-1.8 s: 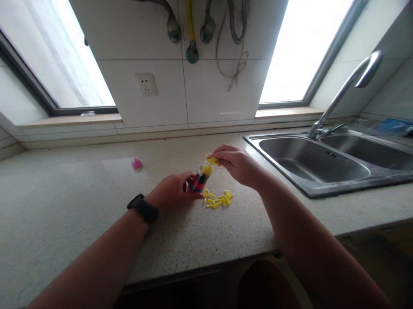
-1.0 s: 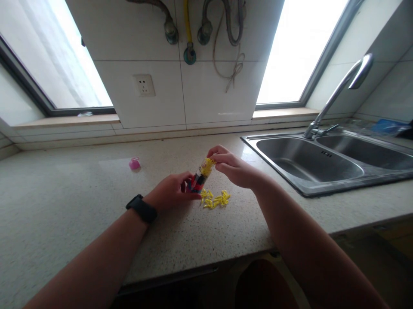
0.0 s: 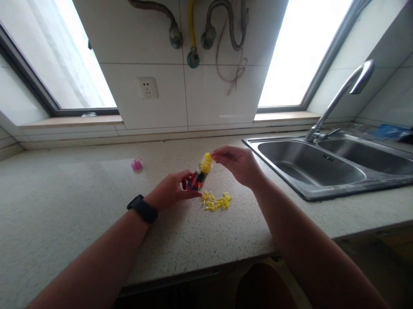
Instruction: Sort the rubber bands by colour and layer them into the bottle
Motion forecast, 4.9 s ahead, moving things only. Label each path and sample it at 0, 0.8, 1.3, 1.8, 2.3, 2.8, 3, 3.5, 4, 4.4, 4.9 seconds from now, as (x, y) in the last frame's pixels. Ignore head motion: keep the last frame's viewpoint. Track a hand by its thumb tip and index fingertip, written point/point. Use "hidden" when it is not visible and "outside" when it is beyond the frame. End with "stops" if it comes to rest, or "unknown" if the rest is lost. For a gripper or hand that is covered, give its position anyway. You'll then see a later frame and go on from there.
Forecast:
clear plastic bottle: (201, 177) (200, 177) (201, 177) (202, 182) (203, 176) (198, 167) (197, 163) (225, 148) (227, 148) (222, 152) (217, 161)
bunch of yellow rubber bands: (207, 160) (205, 164) (204, 164) (204, 172) (206, 166) (199, 158) hidden hidden hidden hidden hidden
bunch of yellow rubber bands: (208, 200) (208, 200) (208, 200) (208, 200) (208, 200) (208, 200) (208, 200) (208, 200) (214, 202) (217, 203) (200, 191)
left hand: (202, 195)/(198, 183) (203, 196)/(199, 185) (204, 195)/(200, 185) (205, 201)/(201, 190) (205, 197)/(204, 186) (204, 189)/(202, 178) (204, 185)/(201, 174) (205, 209)/(206, 184) (214, 207)/(214, 194) (215, 202)/(216, 203) (203, 185)/(204, 187)
right hand: (214, 158)/(213, 156) (220, 162)/(214, 155) (217, 164)/(211, 158) (209, 168)/(206, 161) (216, 157)/(213, 153) (218, 155)/(218, 142) (201, 173)/(199, 162) (222, 153)/(222, 149) (222, 154)/(222, 151) (219, 159)/(219, 154) (214, 168)/(212, 162)

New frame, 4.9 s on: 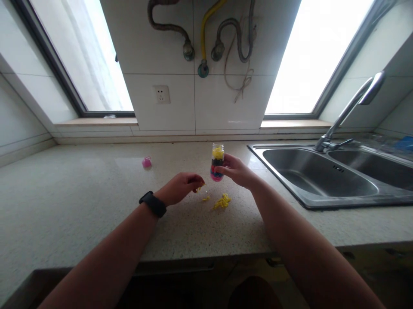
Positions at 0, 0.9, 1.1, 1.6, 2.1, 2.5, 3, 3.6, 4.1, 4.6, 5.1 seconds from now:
clear plastic bottle: (217, 163) (213, 168) (213, 168) (213, 169) (212, 170) (211, 171) (210, 174) (211, 178) (217, 166) (218, 165) (219, 163)
bunch of yellow rubber bands: (199, 188) (215, 139) (218, 143) (213, 148) (209, 151) (210, 154) (210, 160) (215, 156) (218, 154) hidden hidden
bunch of yellow rubber bands: (219, 204) (219, 204) (219, 204) (219, 204) (219, 204) (219, 204) (219, 204) (219, 204) (219, 204) (219, 204) (216, 186)
left hand: (204, 184)/(204, 187) (218, 140)/(217, 141) (221, 143)/(219, 144) (212, 145)/(215, 148) (206, 139)/(212, 147) (199, 144)/(208, 155) (204, 140)/(209, 156) (222, 161)/(216, 173) (208, 155)/(207, 162) (209, 200)/(205, 200) unknown
right hand: (214, 169)/(214, 164) (211, 175)/(210, 169) (211, 174)/(210, 168) (210, 176)/(210, 169) (210, 179)/(210, 171) (210, 180)/(209, 171) (209, 183)/(207, 175) (210, 183)/(210, 174) (214, 175)/(214, 167) (216, 172)/(216, 165) (216, 171)/(217, 164)

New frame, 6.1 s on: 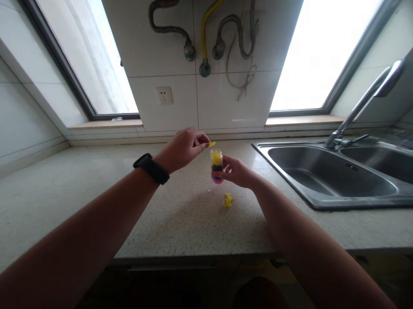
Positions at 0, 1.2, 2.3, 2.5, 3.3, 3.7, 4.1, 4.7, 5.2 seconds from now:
clear plastic bottle: (217, 167) (218, 168) (220, 168) (223, 163) (228, 157) (227, 158) (226, 159) (218, 170) (217, 168)
bunch of yellow rubber bands: (212, 144) (219, 154) (222, 155) (224, 150) hidden hidden hidden hidden hidden
bunch of yellow rubber bands: (228, 200) (228, 200) (228, 200) (228, 200) (228, 202) (232, 202) (226, 190) (216, 141) (219, 148)
left hand: (209, 147)/(209, 146) (212, 150)/(228, 147) (223, 148)/(229, 144) (220, 134)/(226, 134) (228, 210)/(237, 199) (232, 202)/(233, 202) (226, 191)/(226, 193) (216, 143)/(214, 145) (220, 151)/(216, 152)
right hand: (215, 175)/(215, 168) (217, 175)/(215, 168) (219, 174)/(216, 167) (222, 170)/(218, 163) (226, 163)/(224, 158) (225, 164)/(223, 159) (224, 165)/(222, 161) (216, 176)/(215, 170) (216, 176)/(215, 169)

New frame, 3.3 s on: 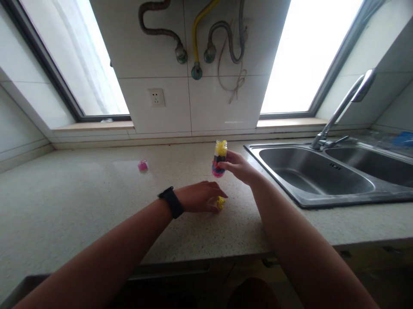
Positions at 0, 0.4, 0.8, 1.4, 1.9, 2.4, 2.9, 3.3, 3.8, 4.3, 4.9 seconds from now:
clear plastic bottle: (220, 159) (219, 160) (218, 161) (210, 171) (210, 170) (208, 171) (207, 172) (206, 171) (207, 171) (207, 170) (210, 163)
bunch of yellow rubber bands: (221, 203) (224, 203) (218, 192) (207, 143) (210, 150) (204, 158) (203, 165) (202, 166) (204, 162) (204, 159) hidden
left hand: (220, 212)/(229, 200) (224, 204)/(225, 203) (218, 192)/(219, 195) (208, 145)/(206, 147) (211, 153)/(208, 154) (204, 159)/(200, 164) (204, 166)/(196, 159) (208, 167)/(202, 164) (204, 159)/(205, 158) (206, 152)/(205, 152) (177, 169)/(177, 170)
right hand: (218, 165)/(216, 160) (217, 165)/(215, 161) (216, 167)/(214, 163) (209, 178)/(208, 172) (208, 178)/(207, 171) (207, 180)/(207, 172) (206, 182)/(206, 173) (206, 182)/(206, 171) (205, 179)/(206, 170) (205, 177)/(205, 170) (210, 165)/(209, 164)

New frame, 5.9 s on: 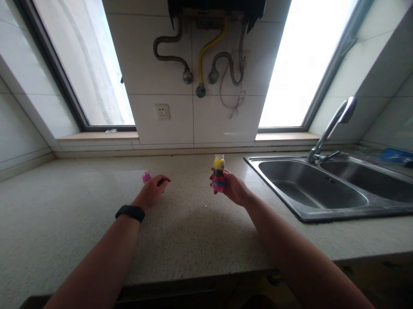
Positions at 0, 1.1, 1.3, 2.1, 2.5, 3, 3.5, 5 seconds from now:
clear plastic bottle: (219, 173) (217, 177) (216, 178) (203, 187) (200, 187) (201, 188) (201, 184) (200, 193)
pink bottle cap: (146, 178) (145, 177) (147, 178) (178, 165) (185, 171) (187, 170) (194, 165) (201, 170)
left hand: (167, 182)/(169, 182) (152, 176)/(147, 174) (153, 175)/(148, 176) (179, 168)/(182, 164) (186, 173)/(189, 166) (188, 176)/(192, 165) (199, 190)/(205, 179) (200, 195)/(204, 189)
right hand: (223, 173)/(216, 172) (222, 170)/(210, 173) (222, 170)/(210, 175) (203, 190)/(200, 184) (198, 192)/(198, 186) (201, 189)/(196, 185) (204, 183)/(196, 179) (206, 170)/(201, 162)

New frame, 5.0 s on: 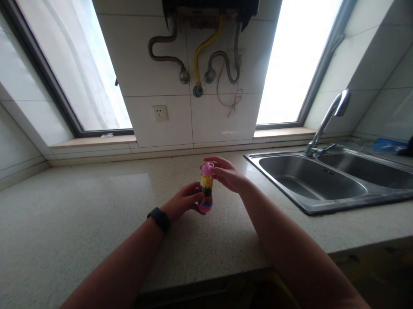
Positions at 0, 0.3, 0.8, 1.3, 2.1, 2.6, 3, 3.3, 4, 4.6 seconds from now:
clear plastic bottle: (206, 193) (205, 193) (206, 193) (205, 190) (204, 192) (200, 186) (202, 186) (204, 192) (199, 191) (198, 188)
pink bottle cap: (207, 169) (207, 169) (207, 169) (208, 168) (208, 170) (203, 165) (207, 171) (209, 171) (202, 181) (201, 176)
right hand: (210, 169)/(205, 161) (212, 165)/(203, 159) (211, 166)/(204, 157) (207, 171)/(205, 158) (213, 173)/(206, 152) (209, 171)/(206, 152) (205, 177)/(202, 162) (208, 179)/(202, 156) (203, 191)/(194, 171) (200, 182)/(197, 170)

